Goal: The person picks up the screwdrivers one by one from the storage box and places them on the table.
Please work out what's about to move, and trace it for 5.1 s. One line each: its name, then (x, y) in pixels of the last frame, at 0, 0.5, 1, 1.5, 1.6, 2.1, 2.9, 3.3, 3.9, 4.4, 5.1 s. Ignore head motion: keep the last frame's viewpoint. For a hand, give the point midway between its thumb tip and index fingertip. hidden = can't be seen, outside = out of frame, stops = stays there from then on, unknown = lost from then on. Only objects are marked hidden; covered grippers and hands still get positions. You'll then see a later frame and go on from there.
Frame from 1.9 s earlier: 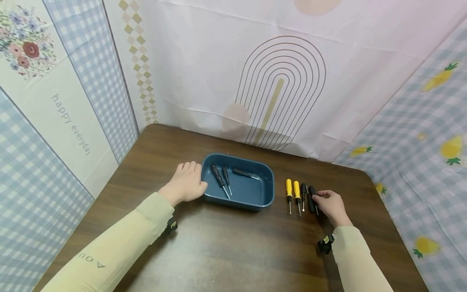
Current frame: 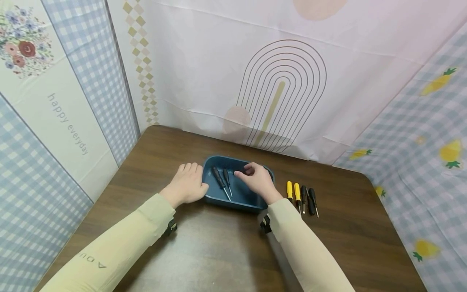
black-handled screwdriver: (244, 175) (242, 174) (240, 181) (239, 184) (238, 184) (238, 183) (256, 164) (289, 169) (320, 189) (323, 201) (319, 201)
right hand: (242, 171) (238, 174) (239, 180) (241, 186) (241, 186) (241, 186) (257, 164) (290, 162) (322, 182) (324, 195) (321, 197)

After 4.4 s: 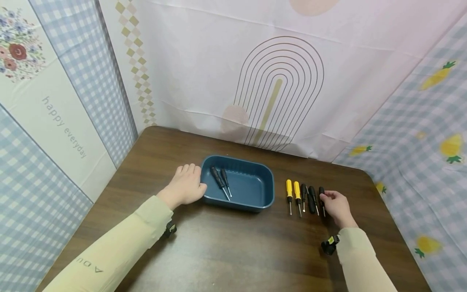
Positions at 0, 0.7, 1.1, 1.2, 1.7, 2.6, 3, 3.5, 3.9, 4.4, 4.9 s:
right hand: (324, 193) (321, 195) (321, 195) (321, 194) (316, 178) (275, 161) (255, 162) (233, 172) (228, 174) (228, 177) (229, 180)

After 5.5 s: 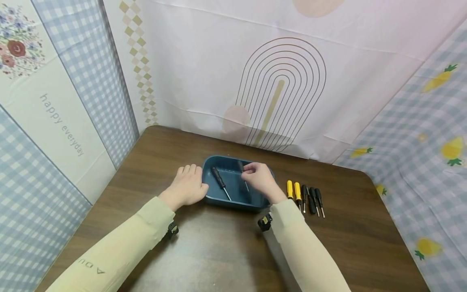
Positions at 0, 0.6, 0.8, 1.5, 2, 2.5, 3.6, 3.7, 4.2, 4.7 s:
short black-handled screwdriver: (243, 173) (265, 168) (269, 168) (300, 174) (321, 189) (327, 200) (326, 201) (326, 201) hidden hidden
right hand: (244, 172) (266, 166) (271, 167) (302, 174) (323, 187) (329, 199) (328, 198) (329, 196) (320, 177) (298, 167)

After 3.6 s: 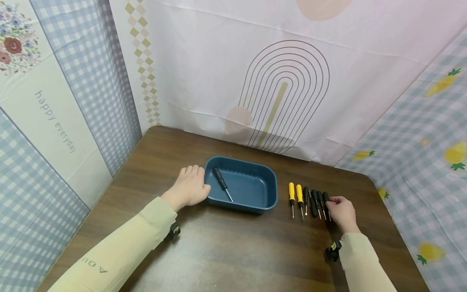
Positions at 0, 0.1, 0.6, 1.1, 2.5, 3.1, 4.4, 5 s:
long black-handled screwdriver: (223, 182) (223, 182) (223, 182) (223, 182) (223, 182) (222, 182) (226, 177) (270, 159)
right hand: (331, 200) (331, 198) (323, 179) (301, 169) (228, 176) (226, 184) (231, 181) (272, 164)

